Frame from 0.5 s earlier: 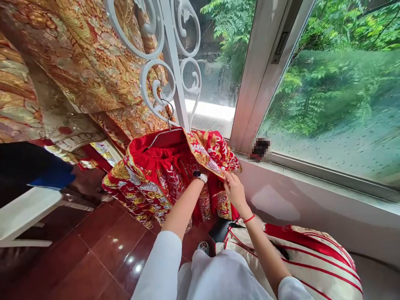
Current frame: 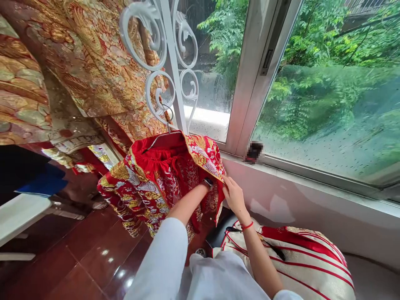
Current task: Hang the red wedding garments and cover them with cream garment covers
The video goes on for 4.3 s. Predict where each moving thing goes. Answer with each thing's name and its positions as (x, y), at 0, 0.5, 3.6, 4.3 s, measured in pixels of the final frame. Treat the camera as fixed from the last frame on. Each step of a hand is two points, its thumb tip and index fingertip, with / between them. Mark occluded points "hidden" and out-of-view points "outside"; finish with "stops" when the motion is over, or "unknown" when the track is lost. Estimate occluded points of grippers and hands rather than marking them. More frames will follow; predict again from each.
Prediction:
red embroidered jacket: (166, 182) (175, 183) (184, 180) (185, 181)
right hand: (225, 187)/(218, 177) (220, 192)/(215, 179) (206, 231)/(203, 224) (204, 231)/(202, 224)

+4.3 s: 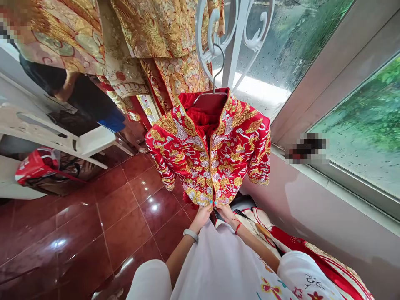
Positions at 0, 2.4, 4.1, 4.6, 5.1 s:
red embroidered jacket: (209, 154) (206, 152) (208, 140) stops
left hand: (213, 203)/(212, 196) (180, 189)/(176, 188) (195, 197)/(193, 185) (197, 214)/(198, 205) (197, 215)/(197, 207)
right hand: (214, 205)/(214, 198) (235, 127)/(235, 133) (254, 239)/(251, 229) (284, 250)/(282, 253) (272, 237)/(270, 240)

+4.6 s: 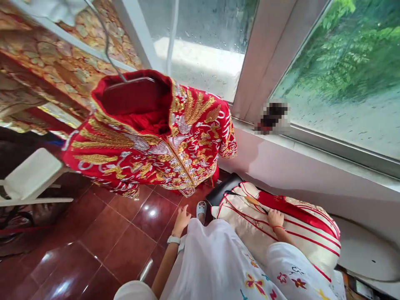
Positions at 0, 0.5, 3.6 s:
wooden hanger with black arms: (253, 201) (248, 196) (126, 107)
cream garment with red trim: (291, 227) (291, 227) (307, 254)
left hand: (188, 215)/(187, 205) (188, 217)/(187, 208) (193, 211)/(196, 207)
right hand: (271, 212)/(270, 214) (259, 207)/(258, 210) outside

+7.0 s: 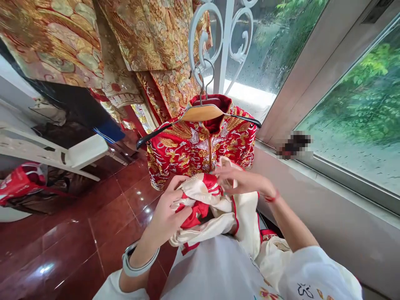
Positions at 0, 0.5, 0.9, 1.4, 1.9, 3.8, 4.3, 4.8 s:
wooden hanger with black arms: (202, 112) (202, 112) (202, 112) (202, 112) (202, 112) (207, 114) (204, 114) (210, 113)
cream garment with red trim: (212, 212) (200, 216) (204, 219) (202, 217) (201, 216) (198, 168) (205, 172) (218, 167)
left hand: (190, 207)/(195, 206) (166, 214)/(172, 212) (171, 217)/(177, 212) (175, 212)/(181, 208) (167, 209)/(174, 205) (132, 118)/(140, 116) (173, 127)/(173, 127) (182, 131)/(181, 131)
right hand: (244, 183)/(237, 176) (277, 174)/(275, 178) (231, 178)/(227, 173) (291, 215)/(292, 215) (224, 185)/(218, 188) (251, 133)/(254, 121) (252, 135)/(261, 116) (288, 101)/(298, 80)

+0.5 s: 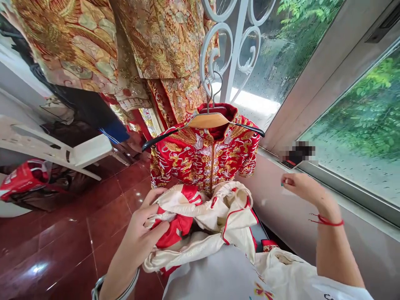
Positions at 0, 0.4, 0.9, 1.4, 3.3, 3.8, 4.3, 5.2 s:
wooden hanger with black arms: (208, 120) (208, 120) (208, 120) (208, 120) (212, 122) (211, 121) (217, 120) (210, 119)
cream garment with red trim: (203, 223) (206, 226) (205, 225) (203, 223) (202, 174) (209, 178) (221, 173) (217, 174)
left hand: (171, 220)/(175, 218) (175, 222)/(181, 218) (179, 218)/(185, 214) (171, 214)/(177, 210) (142, 123)/(149, 121) (180, 133)/(180, 133) (189, 137)/(187, 137) (234, 135)/(243, 124)
right hand: (280, 184)/(278, 188) (234, 185)/(230, 180) (295, 227)/(296, 227) (226, 192)/(220, 195) (256, 142)/(259, 130) (257, 144)/(265, 126) (292, 113)/(303, 93) (262, 115)/(254, 106)

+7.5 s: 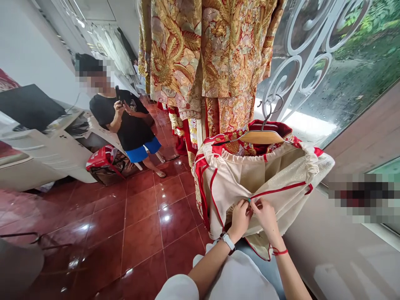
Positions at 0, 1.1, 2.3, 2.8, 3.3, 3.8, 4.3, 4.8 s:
cream garment with red trim: (259, 190) (248, 192) (262, 194) (264, 194) (266, 195) (254, 195) (253, 191) (248, 184)
left hand: (250, 210)/(255, 206) (250, 205)/(252, 206) (256, 205)/(251, 214) (257, 181)/(252, 191) (253, 173)/(253, 184) (216, 145)/(207, 149) (210, 139)/(205, 137) (237, 142)/(238, 146)
right hand: (251, 201)/(254, 207) (253, 213)/(250, 215) (250, 216)/(246, 218) (247, 206)/(247, 211) unknown

